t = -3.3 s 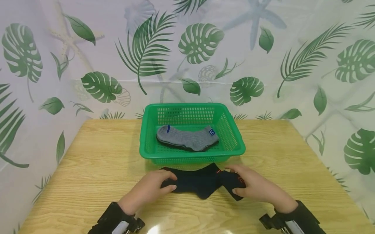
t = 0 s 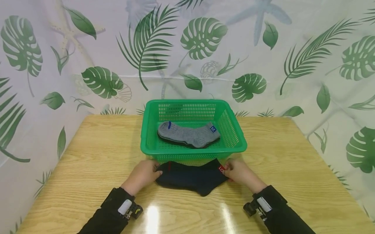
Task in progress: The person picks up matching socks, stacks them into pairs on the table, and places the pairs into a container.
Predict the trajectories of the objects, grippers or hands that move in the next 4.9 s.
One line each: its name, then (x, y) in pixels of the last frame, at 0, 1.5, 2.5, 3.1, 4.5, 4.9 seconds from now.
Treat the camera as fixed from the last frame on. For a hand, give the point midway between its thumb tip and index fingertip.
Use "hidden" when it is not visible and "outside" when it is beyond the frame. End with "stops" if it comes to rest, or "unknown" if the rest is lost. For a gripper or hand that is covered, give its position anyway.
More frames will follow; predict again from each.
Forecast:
dark navy ankle sock with red logo: hidden hidden (192, 183) (193, 170) hidden hidden
dark navy ankle sock with red logo: (193, 177) (194, 178) (193, 181) (193, 166) (189, 151) (188, 157)
left hand: (169, 167) (177, 165) (170, 168) (172, 154) (170, 130) (169, 141)
right hand: (227, 168) (224, 165) (222, 165) (225, 150) (218, 142) (215, 146)

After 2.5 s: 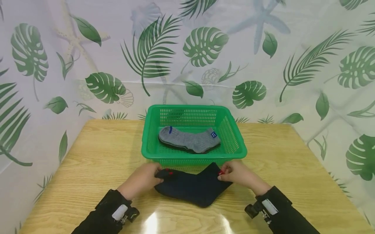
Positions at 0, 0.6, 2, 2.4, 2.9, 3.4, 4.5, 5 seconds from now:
dark navy ankle sock with red logo: (193, 189) (194, 175) hidden hidden hidden hidden hidden hidden
dark navy ankle sock with red logo: (194, 186) (194, 171) (190, 156) (189, 162) (192, 163) (190, 166) (193, 165) (193, 167)
left hand: (171, 173) (173, 159) (172, 135) (170, 146) (179, 143) (190, 165) (188, 164) (194, 168)
right hand: (223, 171) (226, 156) (219, 147) (216, 151) (216, 152) (201, 170) (210, 163) (201, 168)

